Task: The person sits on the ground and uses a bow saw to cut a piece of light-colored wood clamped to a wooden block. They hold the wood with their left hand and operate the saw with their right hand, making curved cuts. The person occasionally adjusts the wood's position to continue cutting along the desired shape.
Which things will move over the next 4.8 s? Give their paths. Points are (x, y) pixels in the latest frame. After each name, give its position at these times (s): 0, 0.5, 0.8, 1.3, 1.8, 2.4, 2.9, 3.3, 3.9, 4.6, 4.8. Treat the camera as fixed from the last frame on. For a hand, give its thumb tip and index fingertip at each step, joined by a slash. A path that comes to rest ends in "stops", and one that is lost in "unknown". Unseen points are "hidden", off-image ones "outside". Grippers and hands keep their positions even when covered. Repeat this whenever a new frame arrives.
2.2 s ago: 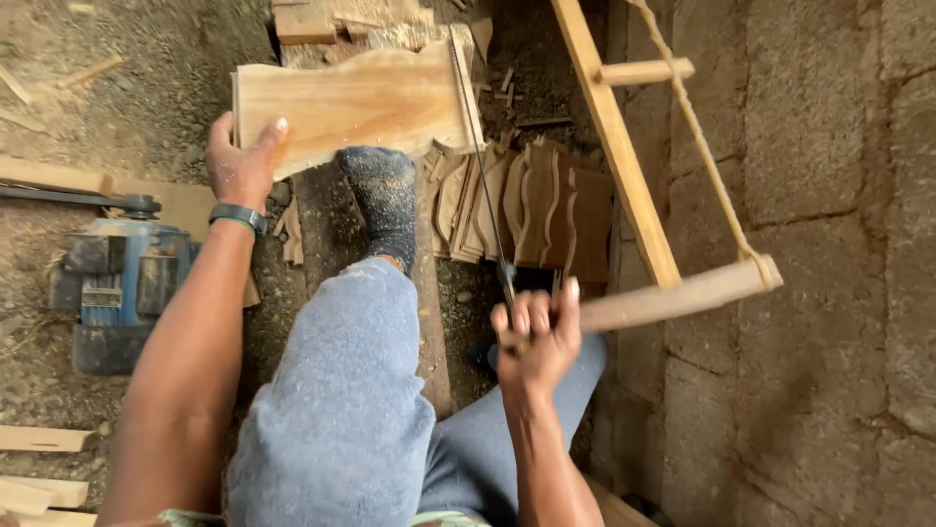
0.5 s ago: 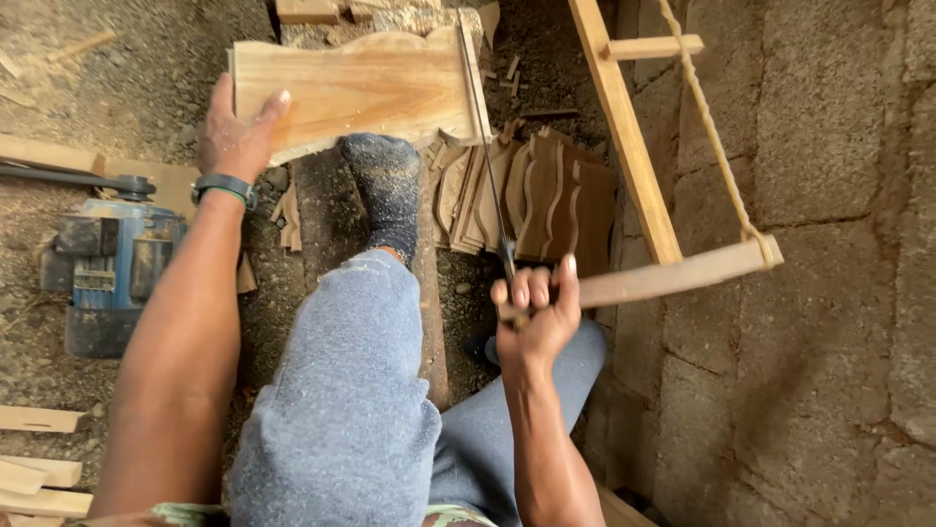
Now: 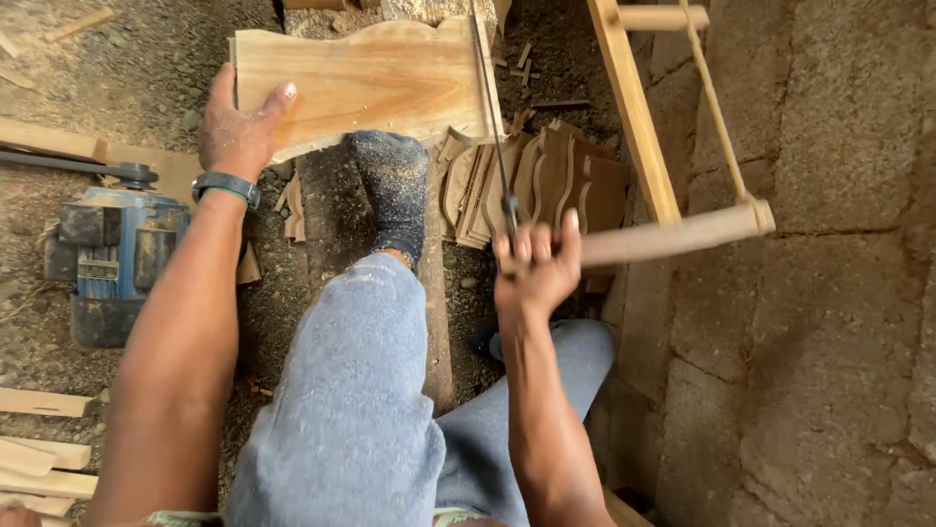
wooden bow saw: (626, 91) (634, 137) (597, 75) (651, 182) (651, 126) (640, 99) (660, 174) (645, 126) (644, 126) (652, 142) (652, 133)
left hand: (289, 89)/(226, 65) (293, 95)/(240, 68) (282, 94)/(224, 71) (293, 99)/(249, 76) (285, 91)/(228, 71) (282, 88)/(225, 71) (290, 94)/(234, 71) stops
right hand: (572, 216)/(546, 263) (617, 364)/(607, 365) (575, 209)/(562, 232) (601, 366)/(584, 397) (582, 262)/(565, 297) (566, 212)/(553, 243) (605, 351)/(580, 404) (585, 254)/(560, 297) (574, 212)/(559, 243) (583, 250)/(557, 298) (574, 229)/(555, 264)

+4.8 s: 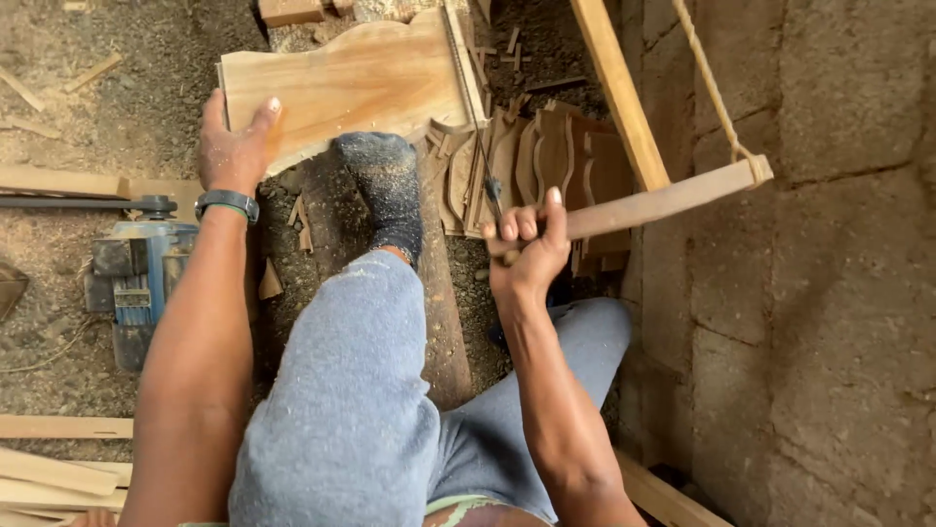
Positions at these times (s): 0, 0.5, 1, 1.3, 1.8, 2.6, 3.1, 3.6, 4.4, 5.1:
wooden bow saw: (617, 85) (613, 104) (545, 45) (560, 105) (603, 40) (610, 58) (629, 131) (618, 81) (621, 77) (603, 28)
left hand: (272, 103)/(221, 91) (276, 104)/(220, 92) (261, 105)/(235, 130) (263, 105)/(229, 125) (285, 107)/(279, 118) (262, 101)/(233, 127) (277, 102)/(249, 125) (262, 100)/(232, 123) (272, 106)/(243, 130) (277, 99)/(245, 133)
right hand: (555, 193)/(540, 230) (578, 257)/(567, 310) (545, 172)/(529, 206) (615, 300)/(598, 324) (558, 177)/(542, 210) (545, 159)/(532, 196) (599, 319)/(585, 352) (565, 228)/(554, 266) (572, 235)/(562, 274) (547, 134)/(531, 171)

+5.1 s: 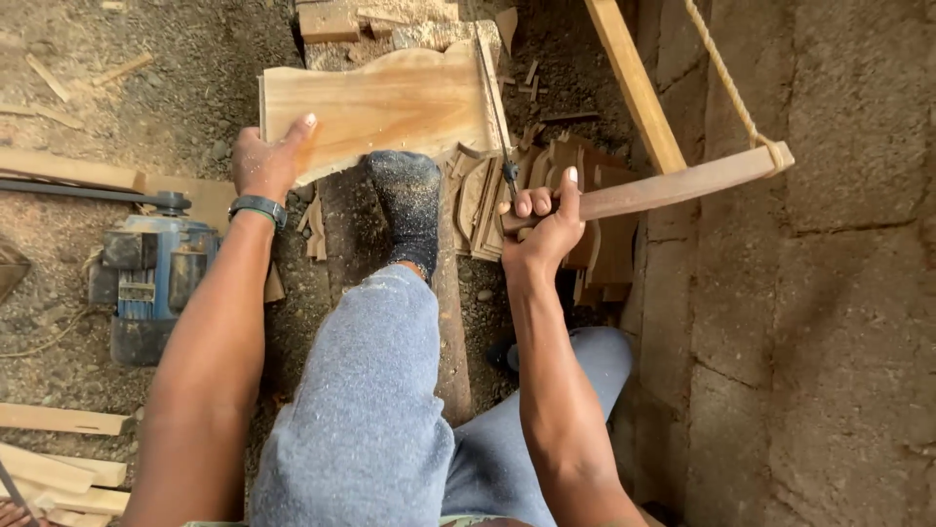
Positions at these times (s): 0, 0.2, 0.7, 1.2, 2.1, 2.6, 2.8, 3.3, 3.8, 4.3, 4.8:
wooden bow saw: (633, 81) (642, 95) (640, 138) (644, 122) (663, 182) (644, 114) (651, 130) (586, 83) (591, 126) (645, 137) (637, 106)
right hand: (571, 173)/(554, 206) (572, 203)/(562, 235) (592, 288)/(575, 337) (585, 265)/(567, 306) (608, 349)/(587, 396) (576, 197)/(559, 237) (592, 256)/(570, 304) (581, 201)/(567, 222) (608, 336)/(602, 354) (593, 295)/(580, 340) (573, 191)/(552, 230)

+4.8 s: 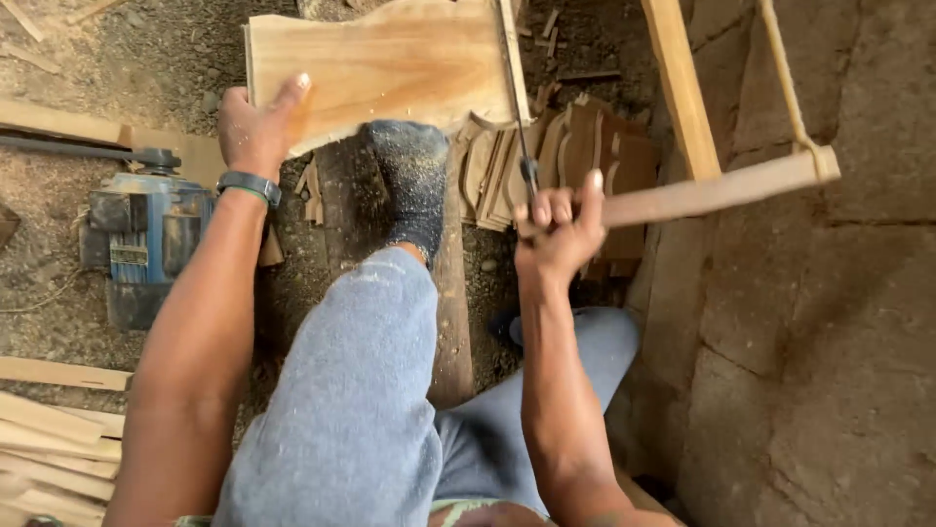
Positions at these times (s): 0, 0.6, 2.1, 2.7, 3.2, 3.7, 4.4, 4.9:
wooden bow saw: (680, 81) (705, 149) (689, 86) (681, 86) (706, 186) (698, 101) (694, 51) (683, 59)
left hand: (300, 76)/(251, 92) (302, 77)/(266, 98) (300, 81)/(256, 102) (301, 77)/(266, 99) (303, 79)/(257, 95) (300, 83)/(262, 101) (310, 76)/(269, 99) (317, 77)/(271, 100)
right hand: (596, 176)/(569, 219) (616, 327)/(598, 364) (597, 207)/(586, 238) (591, 170)/(571, 220) (628, 388)/(606, 435) (606, 237)/(594, 271) (608, 189)/(592, 228) (605, 230)/(587, 262)

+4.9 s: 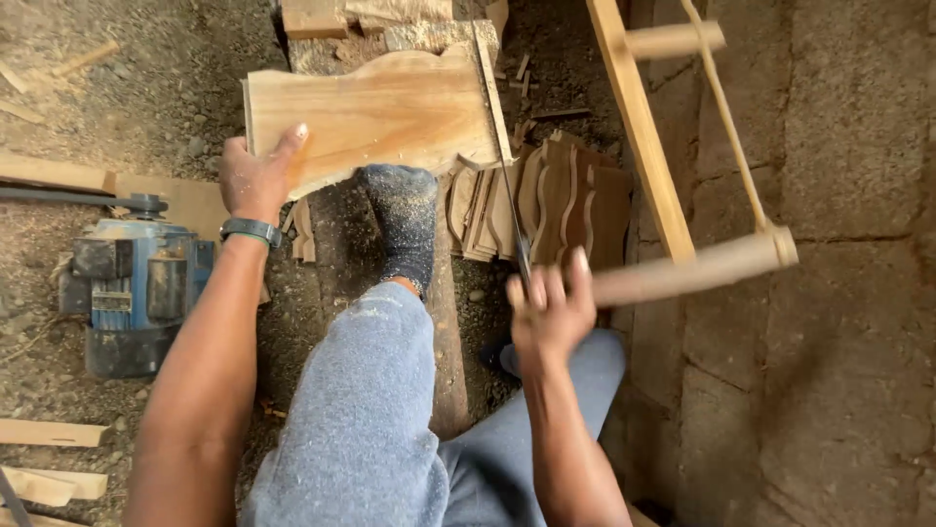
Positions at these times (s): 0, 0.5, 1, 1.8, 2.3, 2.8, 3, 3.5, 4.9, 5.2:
wooden bow saw: (636, 110) (674, 197) (657, 153) (658, 142) (651, 139) (682, 214) (658, 160) (679, 192) (659, 97) (670, 113)
right hand: (579, 261)/(565, 292) (600, 377)/(589, 414) (576, 223)/(557, 261) (578, 240)/(568, 272) (583, 260)/(573, 298) (619, 400)/(605, 438) (601, 314)/(584, 368) (610, 366)/(602, 413) (583, 249)/(573, 285) (588, 228)/(579, 261)

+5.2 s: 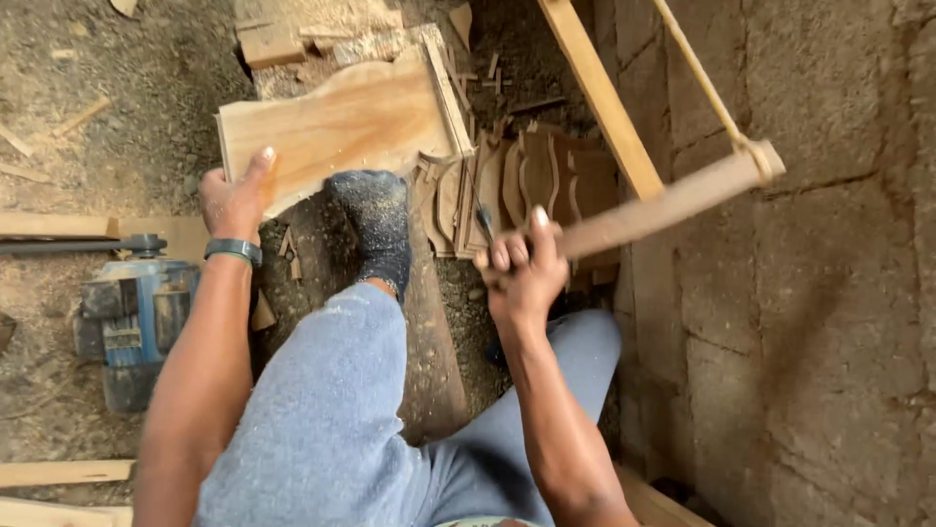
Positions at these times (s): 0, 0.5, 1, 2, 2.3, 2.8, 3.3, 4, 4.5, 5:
wooden bow saw: (597, 88) (604, 96) (642, 181) (613, 123) (616, 104) (616, 138) (620, 141) (618, 115) (607, 113) (646, 187)
right hand: (538, 208)/(534, 242) (542, 211)/(536, 248) (596, 372)/(588, 410) (537, 194)/(534, 231) (530, 172)/(524, 209) (572, 299)/(563, 336) (552, 263)/(554, 308) (538, 180)/(535, 219) (544, 218)/(544, 252) (597, 376)/(587, 411)

